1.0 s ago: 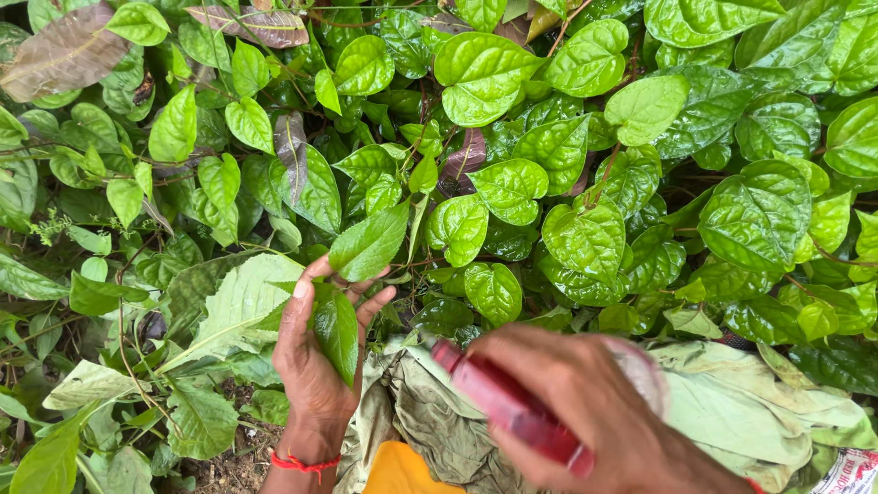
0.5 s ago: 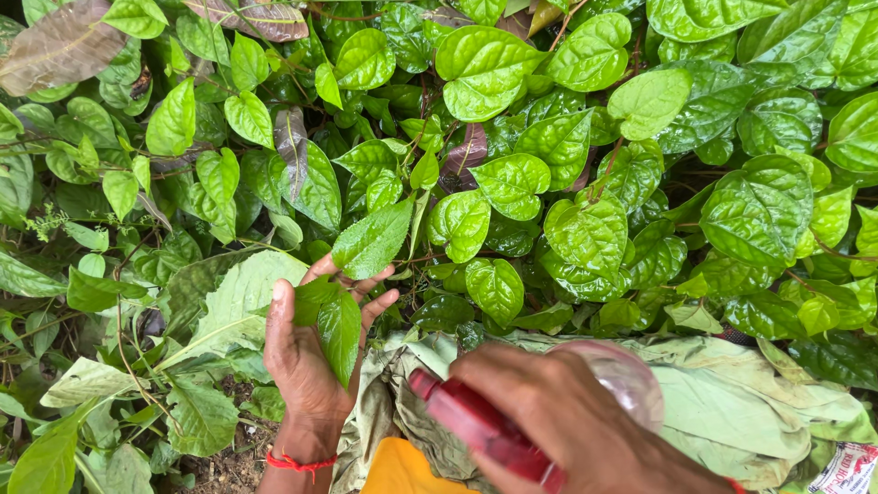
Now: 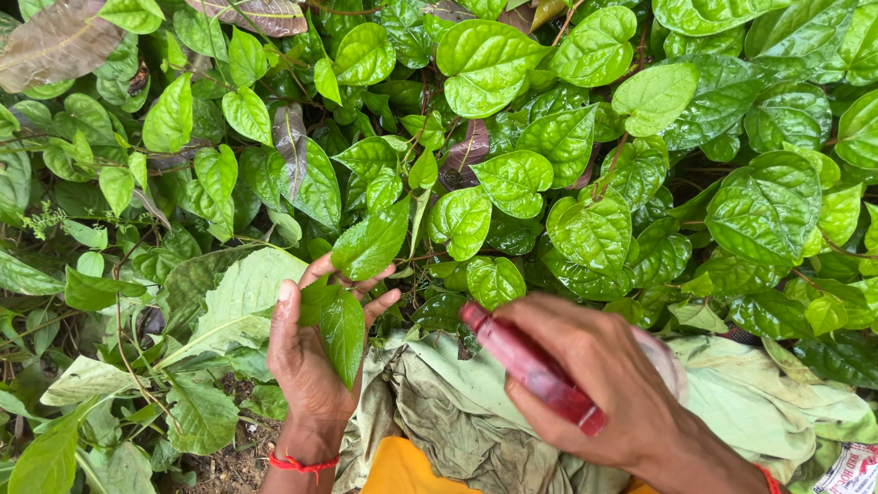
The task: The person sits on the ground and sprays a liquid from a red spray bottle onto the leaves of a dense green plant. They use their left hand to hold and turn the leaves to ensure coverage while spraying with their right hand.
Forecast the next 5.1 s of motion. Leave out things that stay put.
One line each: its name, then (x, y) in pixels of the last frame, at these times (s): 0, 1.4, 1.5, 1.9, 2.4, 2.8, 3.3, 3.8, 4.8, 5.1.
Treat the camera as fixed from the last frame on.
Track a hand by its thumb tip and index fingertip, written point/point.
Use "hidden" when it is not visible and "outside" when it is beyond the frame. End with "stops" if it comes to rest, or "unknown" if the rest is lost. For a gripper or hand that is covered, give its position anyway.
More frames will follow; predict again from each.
red spray bottle: (546, 373) (543, 379) (549, 369) (593, 378) (601, 389) (591, 393) (547, 380) (647, 359) (550, 415) (553, 404)
vine sprig with pointed green leaves: (343, 284) (351, 283) (350, 283) (321, 247) (321, 220) (321, 220) (321, 220) (321, 220) (329, 247) (340, 254)
small glossy green leaf: (384, 188) (384, 188) (384, 188) (384, 188) (384, 188) (384, 188) (405, 212) (417, 212) stops
left hand: (282, 284)/(342, 255) (271, 285)/(346, 253) (272, 286)/(347, 251) (250, 288)/(309, 208) (454, 326)/(444, 287) (425, 248)/(375, 218) (395, 227)/(387, 220) (411, 257)/(411, 228) (306, 226)/(339, 218) (318, 234)/(370, 226)
right hand: (515, 390)/(499, 331) (513, 394)/(495, 329) (519, 386)/(503, 325) (559, 385)/(537, 324) (569, 395)/(557, 328) (562, 403)/(544, 331) (522, 400)/(507, 339) (602, 349)/(580, 305) (529, 434)/(506, 369) (529, 420)/(506, 350)

